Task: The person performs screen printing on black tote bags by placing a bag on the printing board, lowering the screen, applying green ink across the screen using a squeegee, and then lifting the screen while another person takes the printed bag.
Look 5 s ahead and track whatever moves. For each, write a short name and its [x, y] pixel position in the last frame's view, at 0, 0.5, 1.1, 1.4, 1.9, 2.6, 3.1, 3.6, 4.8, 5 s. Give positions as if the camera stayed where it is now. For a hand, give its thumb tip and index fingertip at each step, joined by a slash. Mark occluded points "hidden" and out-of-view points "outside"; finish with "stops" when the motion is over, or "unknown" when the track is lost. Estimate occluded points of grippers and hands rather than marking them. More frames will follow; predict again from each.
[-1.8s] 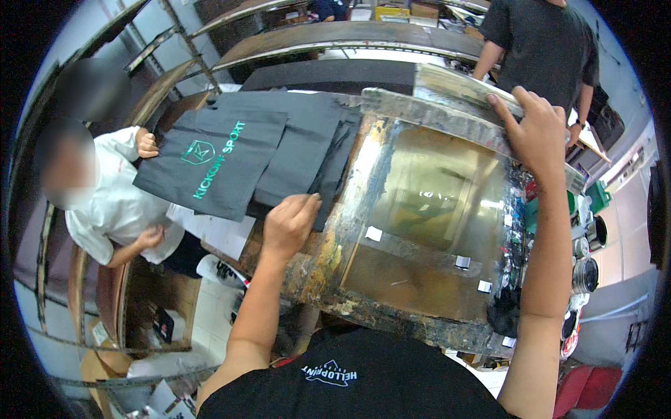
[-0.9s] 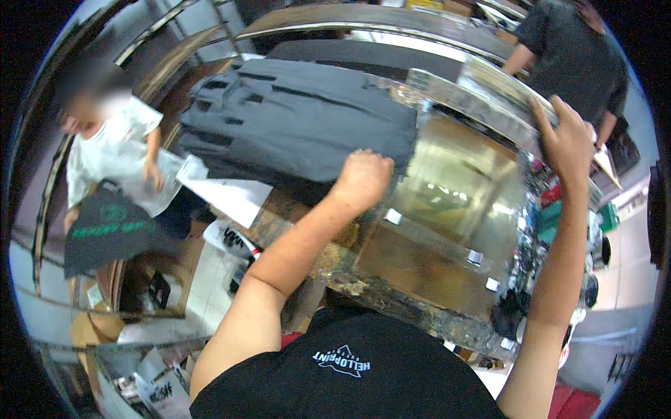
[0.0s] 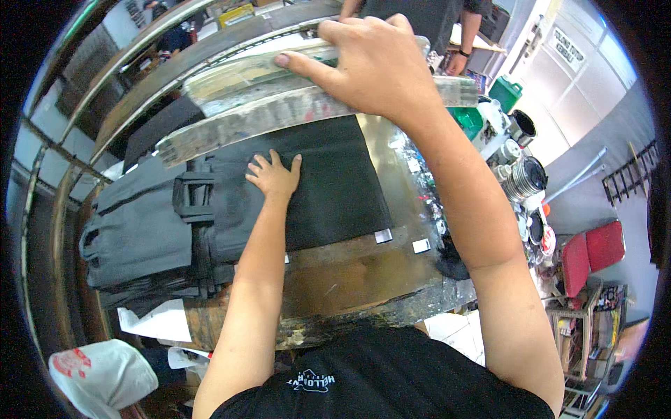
wooden screen printing frame: [304, 110] [308, 106] [314, 105] [315, 99] [315, 98] [311, 106] [319, 163] [325, 175] [329, 181] [331, 183]
wooden squeegee: [283, 71] [281, 69] [292, 72] [282, 70] [275, 70] [251, 91] [307, 130] [329, 191] [309, 105] [313, 100]
black tote bag: [301, 189] [309, 186] [318, 179] [320, 175] [330, 179] [328, 182] [228, 207] stops
left hand: [298, 156]/[269, 150] [292, 145]/[271, 145] [303, 143]/[272, 129] [351, 211]/[334, 177] [371, 213]/[350, 180] [374, 262]/[356, 224] [242, 204]/[220, 183] [291, 266]/[252, 247] [293, 281]/[250, 256] [293, 282]/[253, 258]
right hand: [286, 67]/[333, 45] [283, 47]/[347, 52] [286, 65]/[331, 47] [281, 52]/[335, 48] [280, 49]/[339, 50] [277, 57]/[330, 48] [309, 139]/[346, 107] [364, 197]/[354, 171] [333, 108]/[323, 87] [335, 105]/[326, 82]

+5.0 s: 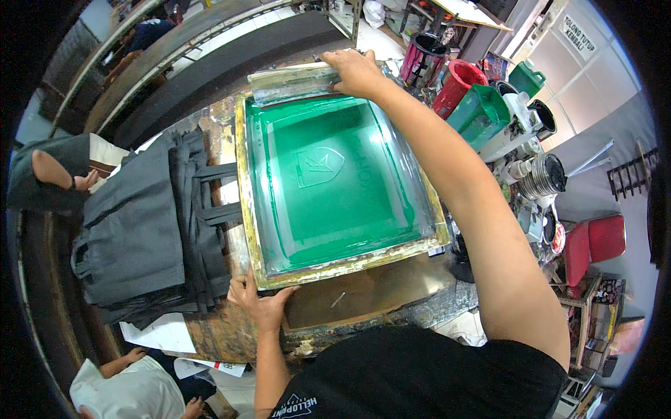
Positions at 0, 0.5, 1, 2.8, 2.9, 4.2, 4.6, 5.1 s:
wooden screen printing frame: [333, 176] [335, 176] [335, 176] [339, 177] [338, 178] [330, 110] [273, 97] [273, 92]
wooden squeegee: [309, 81] [304, 96] [304, 95] [352, 251] [352, 251] hidden [270, 29] [280, 23]
left hand: [296, 288]/[251, 265] [284, 221]/[237, 183] [297, 100]/[269, 98] [286, 287]/[248, 262] [287, 286]/[246, 262] [302, 254]/[269, 237] [309, 254]/[275, 237] [312, 251]/[278, 235]
right hand: [335, 86]/[324, 60] [336, 90]/[321, 75] [328, 98]/[319, 79] [361, 275]/[373, 242] [360, 275]/[374, 241] [257, 11]/[360, 20] [292, 19]/[367, 4] [296, 19]/[371, 5]

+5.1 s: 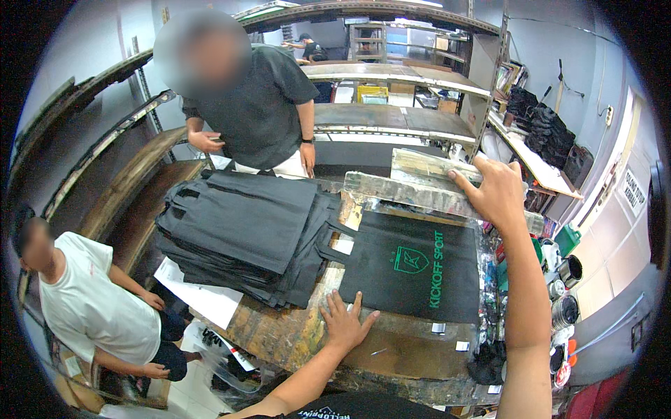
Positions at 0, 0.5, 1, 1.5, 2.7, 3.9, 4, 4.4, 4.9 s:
wooden screen printing frame: [435, 199] [431, 198] [451, 210] [462, 211] [454, 205] [448, 210] [447, 209] [444, 207] [451, 206]
wooden squeegee: [446, 171] [436, 167] [419, 164] hidden [432, 167] [422, 171] [419, 168] [425, 168] [432, 168]
left hand: [376, 315]/[358, 293] [370, 317]/[353, 294] [366, 320]/[351, 295] [364, 320]/[351, 295] [365, 319]/[349, 295] [418, 342]/[411, 307] [418, 343]/[411, 309] [415, 346]/[410, 312] [373, 312]/[358, 289]
right hand: [454, 174]/[480, 177] [449, 173]/[472, 165] [451, 161]/[482, 181] [457, 166]/[483, 189] [447, 159]/[477, 184] [452, 163]/[483, 186] [450, 158]/[483, 183] [447, 154]/[478, 178] [451, 161]/[477, 177]

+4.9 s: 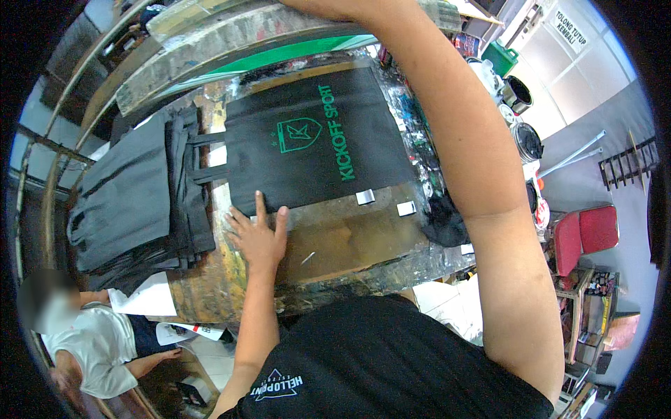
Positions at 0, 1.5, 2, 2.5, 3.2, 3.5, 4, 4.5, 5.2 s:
wooden screen printing frame: [278, 44] [267, 41] [264, 40] [271, 39] [270, 40] [271, 35] [274, 34] [274, 38] [254, 38]
wooden squeegee: [215, 13] [240, 2] outside [238, 0] [230, 7] [232, 3] outside [245, 4] outside
black tote bag: [312, 138] [126, 233] [115, 273] [115, 273] [115, 273] [115, 273] [115, 273] hidden hidden
black tote bag: [124, 194] [124, 194] [124, 194] [120, 202] [301, 163] [297, 162] [299, 149] [300, 163] [300, 168]
left hand: [283, 211]/[255, 194] [79, 292]/[70, 283] [167, 229]/[152, 222] [160, 202]/[156, 199] [281, 124]/[250, 132] [273, 120]/[235, 131] [260, 105]/[249, 114] [280, 125]/[234, 114] [313, 129]/[303, 136]

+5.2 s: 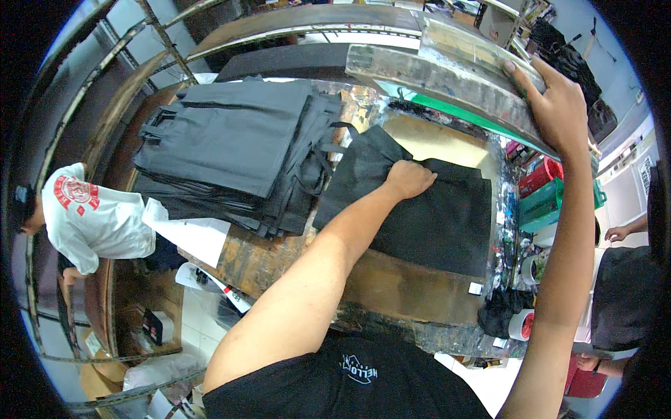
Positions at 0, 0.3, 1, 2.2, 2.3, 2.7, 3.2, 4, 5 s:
wooden screen printing frame: [467, 96] [471, 100] [477, 109] [493, 116] [492, 116] [484, 115] [476, 113] [486, 136] [428, 186]
wooden squeegee: [482, 54] [493, 64] [478, 65] [490, 68] [487, 67] [471, 64] [451, 60] [487, 92] [430, 217]
black tote bag: [409, 209] [407, 207] [405, 205] [428, 190] [428, 192] [435, 194] [427, 194] [338, 164] [338, 164]
left hand: [434, 182]/[422, 183] [429, 182]/[409, 157] [415, 159]/[405, 159] [443, 235]/[442, 199] [444, 241]/[445, 204] [450, 250]/[450, 213] [445, 251]/[443, 217] [416, 211]/[412, 194] [358, 250]/[334, 210]
right hand: [513, 70]/[531, 72] [511, 78]/[531, 72] [501, 64]/[515, 63] [506, 65]/[524, 88] [509, 64]/[528, 90] [504, 64]/[524, 96] [499, 69]/[523, 94] [487, 97]/[513, 100] [454, 233]/[458, 210]

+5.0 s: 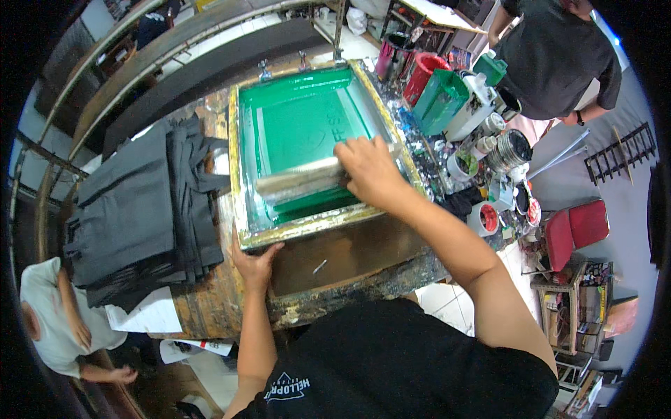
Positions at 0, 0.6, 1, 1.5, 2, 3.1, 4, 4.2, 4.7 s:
wooden screen printing frame: [312, 147] [310, 145] [316, 151] [317, 157] [316, 160] [318, 152] stops
wooden squeegee: [320, 176] [319, 183] [308, 113] [291, 79] [286, 86] [288, 84] [305, 116] [307, 131] [329, 203]
left hand: [280, 243]/[238, 221] [280, 241]/[236, 219] [279, 247]/[237, 224] [284, 257]/[236, 233] [284, 257]/[235, 232] [272, 103]/[249, 80] [289, 125]/[263, 124] [292, 142]/[266, 141] [311, 218]/[282, 215]
right hand: [354, 176]/[342, 154] [357, 188]/[348, 157] [336, 117]/[332, 98] [317, 73]/[308, 62] [311, 77]/[303, 66] [322, 76]/[313, 64] [345, 107]/[335, 101] [350, 123]/[341, 117] [373, 192]/[366, 185]

